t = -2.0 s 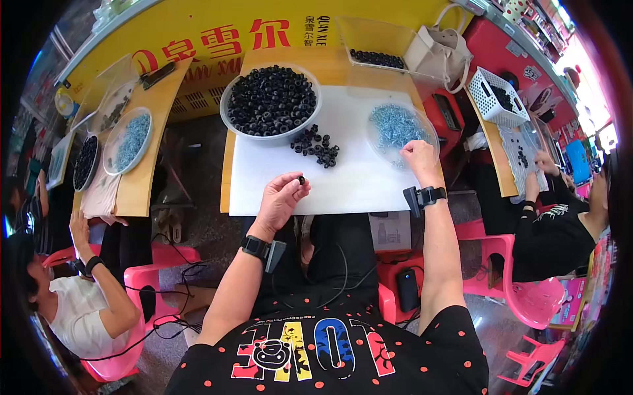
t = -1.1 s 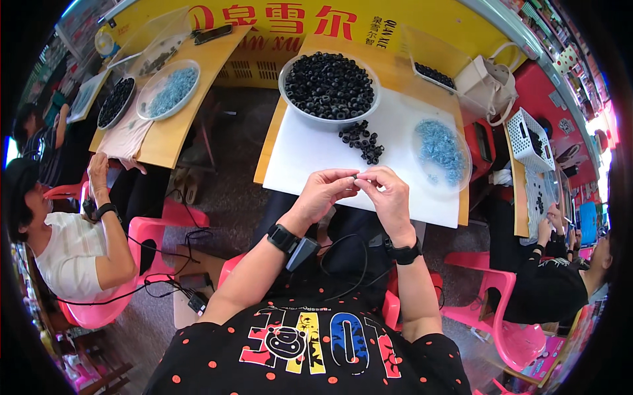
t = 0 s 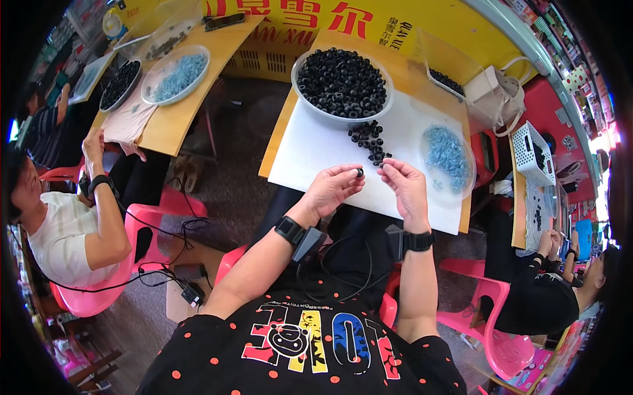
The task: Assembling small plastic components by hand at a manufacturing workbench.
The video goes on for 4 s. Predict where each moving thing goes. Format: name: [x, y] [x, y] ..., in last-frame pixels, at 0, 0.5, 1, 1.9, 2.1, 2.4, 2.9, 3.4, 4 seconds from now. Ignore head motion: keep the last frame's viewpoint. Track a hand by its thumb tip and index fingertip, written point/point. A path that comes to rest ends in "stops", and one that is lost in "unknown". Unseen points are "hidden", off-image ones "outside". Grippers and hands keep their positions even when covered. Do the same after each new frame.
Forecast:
black plastic ring: [360, 173] [363, 176] [365, 179] [363, 185] [363, 186] [361, 189] [362, 192] [354, 193] [360, 183]
small black plastic insert: [382, 165] [369, 177] [368, 180] [368, 186] hidden hidden hidden hidden hidden
left hand: [352, 171]/[360, 167] [356, 173]/[359, 170] [357, 176]/[362, 172] [354, 181]/[360, 178] [355, 182]/[361, 179] [352, 185]/[358, 181] [354, 186]/[358, 178] [347, 189]/[352, 179] [354, 180]/[359, 179]
right hand: [386, 165]/[383, 160] [374, 177]/[371, 172] [369, 183]/[369, 176] [373, 186]/[371, 180] [370, 188]/[368, 182] [364, 192]/[365, 186] [357, 197]/[358, 184] [348, 198]/[348, 185] [354, 190]/[355, 178]

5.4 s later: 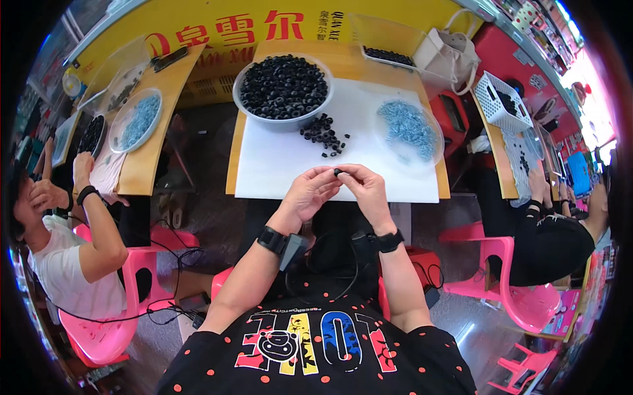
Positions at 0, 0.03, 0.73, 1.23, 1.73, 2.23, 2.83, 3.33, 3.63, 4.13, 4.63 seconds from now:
black plastic ring: [337, 172] [337, 173] [317, 166] [317, 170] [315, 173] [311, 172] [333, 176] [336, 178] [330, 177] [317, 173] [316, 172]
left hand: [328, 169]/[331, 168] [328, 170]/[330, 168] [309, 161]/[316, 160] [309, 164]/[315, 165] [308, 167]/[312, 167] [305, 167]/[309, 167] [325, 174]/[330, 167] [326, 179]/[331, 170] [324, 179]/[328, 172] [310, 175]/[313, 169] [309, 175]/[312, 167]
right hand: [341, 175]/[338, 167] [340, 176]/[338, 168] [419, 147]/[415, 143] [420, 148]/[417, 145] [400, 147]/[402, 146] [404, 136]/[407, 136] [391, 157]/[388, 149] [343, 177]/[342, 168] [334, 184]/[334, 173] [358, 137]/[356, 132] [352, 148]/[350, 142]

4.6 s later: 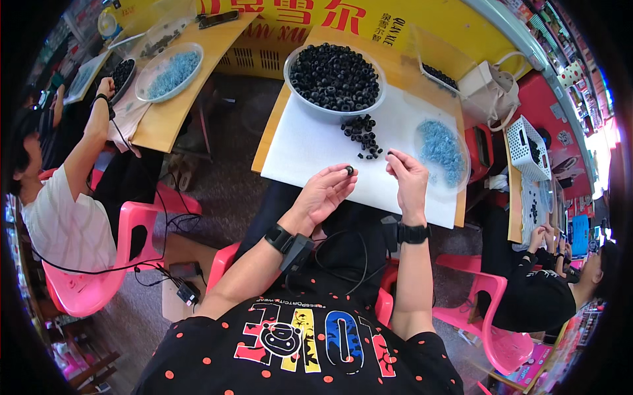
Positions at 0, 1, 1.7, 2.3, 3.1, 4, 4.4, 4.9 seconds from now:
black plastic ring: [349, 171] [361, 178] [363, 190] [357, 191] hidden hidden hidden hidden
black plastic ring: hidden hidden hidden hidden hidden [375, 150] [355, 159] [342, 162]
small black plastic insert: [389, 154] [364, 181] hidden hidden hidden hidden hidden hidden
left hand: [342, 171]/[345, 165] [353, 174]/[359, 168] [355, 185]/[362, 173] [349, 186]/[358, 176] [341, 167]/[347, 168] [345, 170]/[348, 169] [345, 165]/[346, 156] [335, 159]/[339, 154]
right hand: [389, 156]/[388, 150] [362, 185]/[367, 178] [358, 198]/[358, 176] [351, 195]/[352, 181] [442, 103]/[438, 95] [370, 154]/[372, 148] [358, 164]/[359, 154] [426, 163]/[426, 162]

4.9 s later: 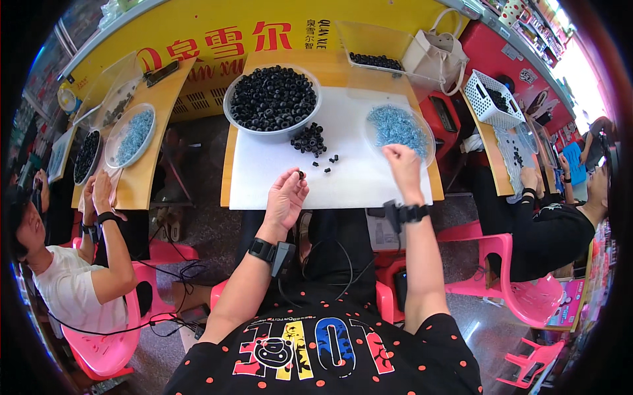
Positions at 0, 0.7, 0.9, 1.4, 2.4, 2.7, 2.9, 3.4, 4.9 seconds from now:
black plastic ring: [301, 175] [309, 179] [314, 182] [312, 184] [312, 182] [313, 183] [313, 184] [312, 187] [306, 184]
small black plastic insert: [327, 170] [327, 170] [327, 170] [327, 170] [329, 178] [319, 183] [317, 184] hidden hidden
tiny translucent blue piece: hidden [373, 147] [325, 178] hidden hidden hidden hidden hidden hidden
left hand: [293, 174]/[296, 168] [303, 183]/[305, 173] [307, 185]/[310, 176] [306, 186]/[307, 179] [302, 183]/[306, 177] [304, 183]/[307, 177] [304, 185]/[308, 178] [304, 186]/[309, 179] [298, 185]/[307, 175]
right hand: [384, 150]/[385, 148] [373, 151]/[374, 147] [331, 180]/[329, 173] [317, 191]/[313, 182] [330, 180]/[328, 172] [322, 185]/[321, 177] [318, 189]/[318, 181] [315, 192]/[318, 186] [302, 189]/[302, 177]

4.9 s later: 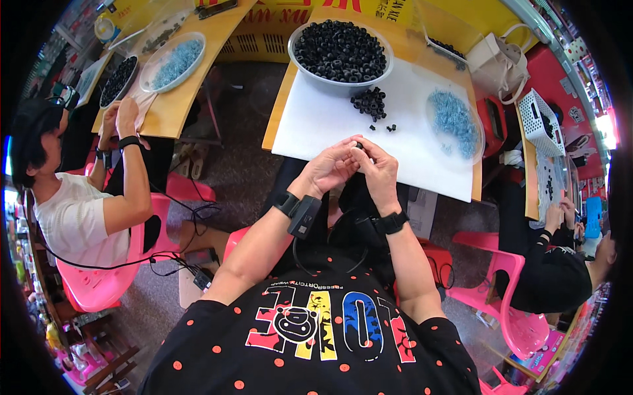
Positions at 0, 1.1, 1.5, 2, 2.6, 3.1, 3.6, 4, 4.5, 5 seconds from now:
black plastic ring: [358, 146] [367, 146] hidden hidden hidden [363, 134] [363, 144] [362, 151] hidden hidden
right hand: [354, 150]/[356, 138] [365, 156]/[362, 137] [367, 144]/[367, 138] [364, 144]/[365, 138] [365, 147]/[365, 140] [377, 142]/[378, 130] [365, 152]/[369, 141] [363, 158]/[367, 152] [365, 141]/[364, 133] [363, 146]/[363, 139]

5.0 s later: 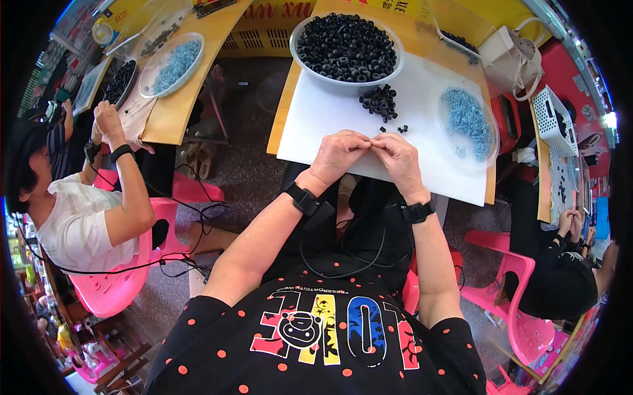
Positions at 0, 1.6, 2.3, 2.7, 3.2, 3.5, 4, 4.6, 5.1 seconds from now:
black plastic ring: hidden hidden [381, 139] [356, 134] [357, 142] [358, 143] [366, 148] [356, 151] [345, 142]
left hand: [363, 147]/[366, 142] [354, 131]/[361, 127] [378, 136]/[381, 136] [351, 138]/[354, 129] [352, 140]/[354, 134] [352, 142]/[355, 136] [359, 147]/[362, 139] [349, 154]/[351, 145] [338, 147]/[341, 138]
right hand: [374, 148]/[373, 141] [398, 111]/[399, 105] [390, 143]/[392, 126] [466, 151]/[467, 148] [466, 148]/[465, 142] [465, 148]/[466, 141] [419, 144]/[419, 140] [362, 161]/[360, 147] [412, 125]/[409, 118]

